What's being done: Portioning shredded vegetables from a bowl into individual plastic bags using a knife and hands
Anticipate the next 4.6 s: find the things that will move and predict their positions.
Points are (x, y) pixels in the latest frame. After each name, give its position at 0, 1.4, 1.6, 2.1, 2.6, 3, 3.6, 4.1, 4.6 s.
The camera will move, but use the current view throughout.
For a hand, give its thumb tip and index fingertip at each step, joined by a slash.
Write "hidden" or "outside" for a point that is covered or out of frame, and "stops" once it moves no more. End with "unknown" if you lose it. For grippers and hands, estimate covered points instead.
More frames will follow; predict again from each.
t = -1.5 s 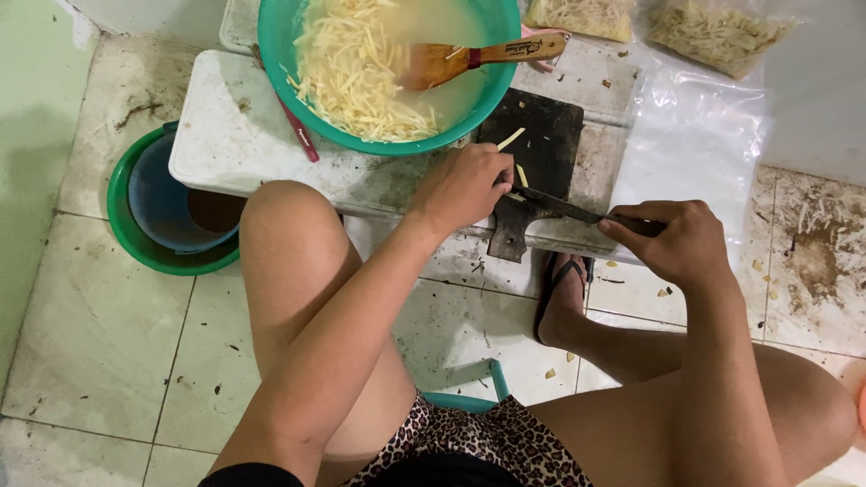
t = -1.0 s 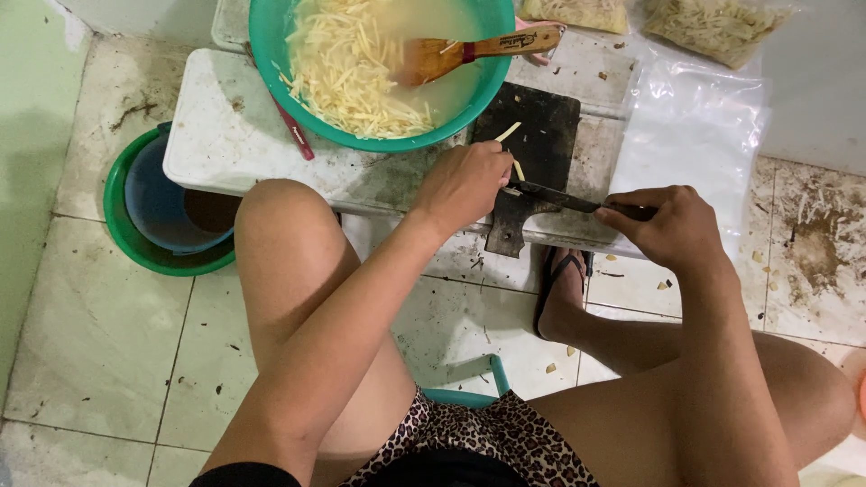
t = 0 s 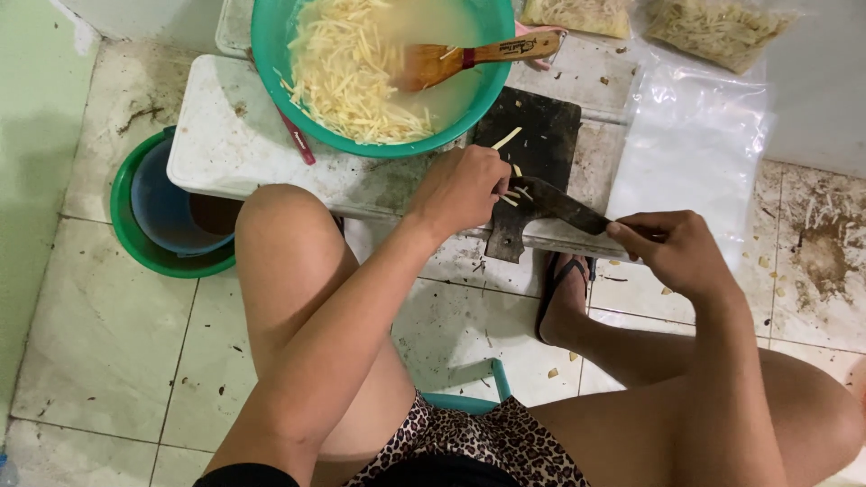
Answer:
black-handled kitchen knife: (585, 218) (592, 227) (590, 233) (581, 234) (581, 233) (587, 211) (530, 142) (642, 184) (594, 222)
small bunch of pale vegetable slivers: (513, 198) (516, 199) (515, 200) (513, 199) (512, 195) (516, 162) hidden hidden hidden
left hand: (482, 187)/(497, 199) (503, 198)/(499, 194) (506, 199)/(498, 193) (504, 196)/(500, 193) (503, 193)/(500, 192) (525, 159)/(513, 146) (334, 36)/(351, 40) (435, 78)/(439, 86) (487, 185)/(500, 193)
right hand: (611, 226)/(608, 234) (623, 236)/(618, 246) (613, 242)/(616, 271) (605, 235)/(613, 269) (603, 235)/(609, 272) (613, 215)/(617, 252) (566, 171)/(558, 144) (663, 223)/(671, 196) (629, 257)/(624, 243)

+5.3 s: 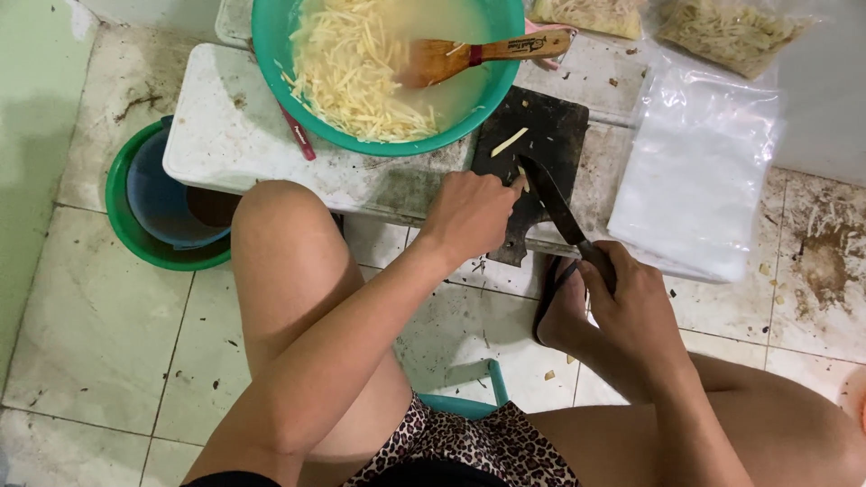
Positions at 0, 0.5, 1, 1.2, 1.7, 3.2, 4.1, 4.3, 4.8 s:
left hand: (516, 205)/(500, 205) (513, 204)/(504, 203) (514, 201)/(500, 201) (514, 201)/(494, 205) (514, 197)/(499, 200) (515, 200)/(499, 203) (511, 198)/(506, 193) (511, 202)/(509, 193) (513, 192)/(505, 185)
right hand: (584, 267)/(589, 252) (585, 268)/(590, 256) (586, 269)/(591, 255) (586, 272)/(590, 257) (585, 268)/(590, 256) (579, 272)/(590, 252) (567, 274)/(583, 249) stops

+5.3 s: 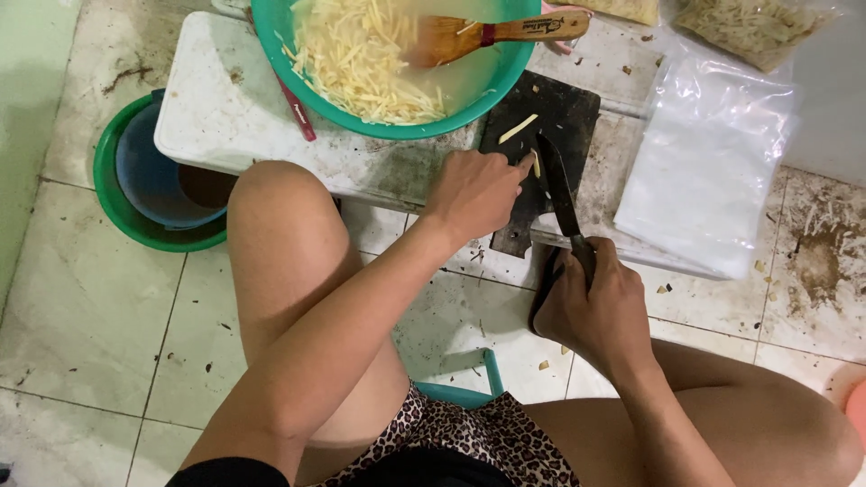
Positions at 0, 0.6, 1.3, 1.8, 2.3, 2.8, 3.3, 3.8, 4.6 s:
black-handled kitchen knife: (567, 216) (561, 214) (558, 215) (556, 217) (576, 242) (595, 247) (604, 227) (606, 217) (612, 204)
short pale vegetable strip: (536, 164) (536, 165) (533, 167) (537, 167) (534, 161) (535, 163) (533, 164) (554, 159) (546, 131)
left hand: (523, 180)/(509, 181) (524, 178)/(509, 184) (519, 186)/(507, 192) (515, 184)/(500, 198) (511, 177)/(517, 169) (492, 183)/(538, 160) (492, 181)/(536, 161) (522, 167)/(512, 168) (530, 144)/(543, 139)
right hand: (570, 259)/(583, 250) (566, 258)/(577, 250) (559, 261)/(571, 249) (557, 262)/(566, 254) (587, 296)/(597, 281) (616, 293)/(610, 283) (632, 255)/(623, 256) (635, 241)/(624, 255) (639, 229)/(635, 255)

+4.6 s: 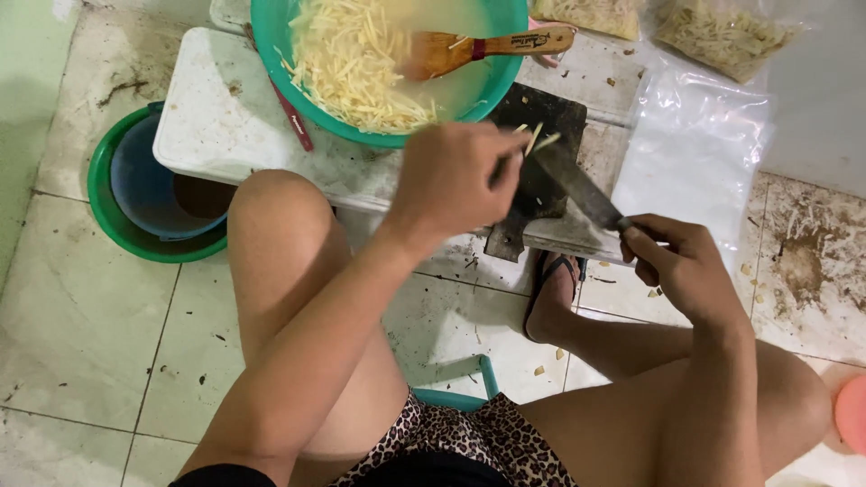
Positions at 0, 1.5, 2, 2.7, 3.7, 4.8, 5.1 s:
black-handled kitchen knife: (601, 208) (593, 208) (577, 209) (563, 210) (545, 200) (538, 191) (535, 191)
long pale vegetable strip: hidden (514, 136) (516, 151) stops
left hand: (521, 152)/(534, 147) (487, 151)/(488, 155) (517, 182)/(506, 180) (513, 169)/(516, 136) (515, 163)/(514, 145) stops
right hand: (628, 232)/(624, 257) (621, 244)/(612, 228) (603, 243)/(602, 225) (574, 245)/(581, 246) (548, 233)/(560, 236) (534, 224)/(553, 224) (531, 226)/(547, 225)

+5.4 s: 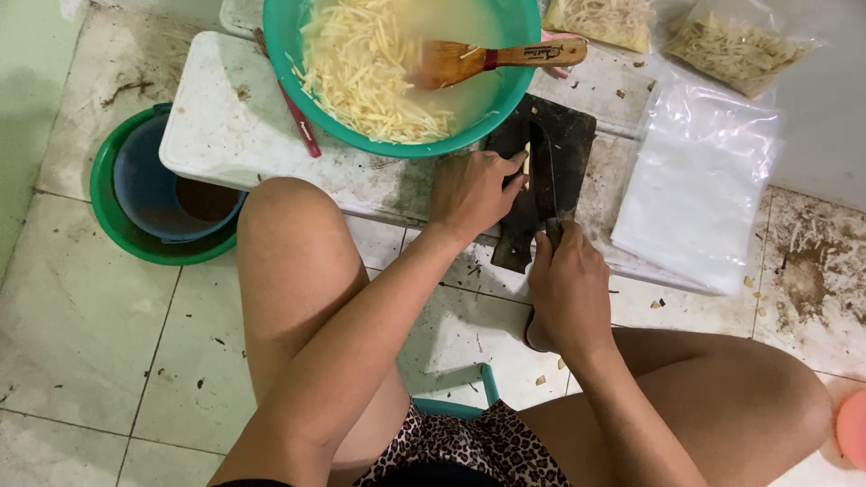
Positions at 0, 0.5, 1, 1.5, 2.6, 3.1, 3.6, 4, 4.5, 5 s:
left hand: (521, 174)/(524, 156) (520, 175)/(527, 154) (520, 173)/(523, 152) (516, 172)/(524, 152) (508, 170)/(520, 162) (500, 175)/(521, 163) (510, 169)/(525, 166) (544, 167)/(529, 183) (534, 160)/(545, 167) (484, 231)/(469, 233)
right hand: (543, 235)/(562, 233) (537, 239)/(555, 235) (527, 242)/(548, 237) (527, 241)/(544, 250) (527, 242)/(540, 255) (531, 240)/(555, 234) (532, 242)/(556, 229) (530, 247)/(546, 249) (541, 250)/(544, 247) (533, 249)/(554, 231)

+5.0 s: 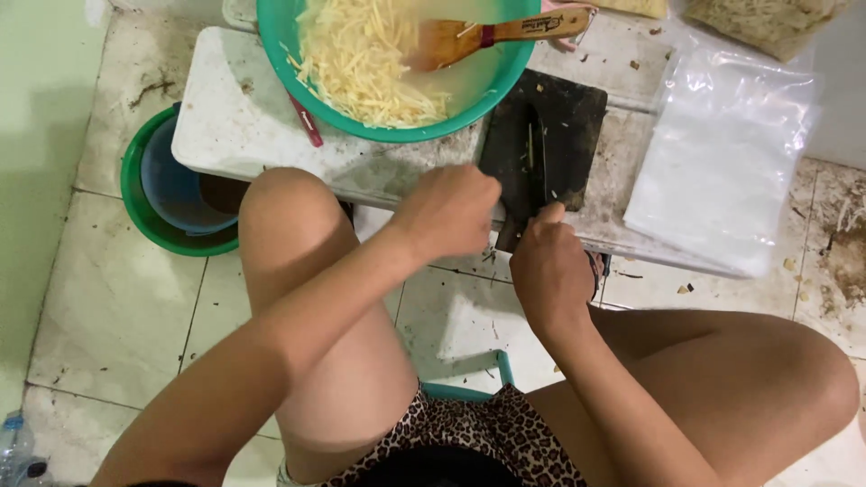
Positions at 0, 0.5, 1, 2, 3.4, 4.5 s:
black-handled kitchen knife: (540, 183) (539, 183) (541, 187) (555, 237) (580, 208) (620, 182)
long pale vegetable strip: (530, 146) (530, 145) (532, 145) (532, 142) (521, 140) (544, 115)
left hand: (483, 214)/(468, 217) (498, 171)/(526, 141) (513, 168)/(532, 137) (513, 169)/(535, 139) (493, 174)/(496, 172) (549, 175)/(535, 117)
right hand: (538, 232)/(561, 213) (537, 226)/(561, 216) (534, 224)/(547, 230) (552, 285)/(570, 292) (595, 226)/(596, 248) (638, 207)/(628, 230)

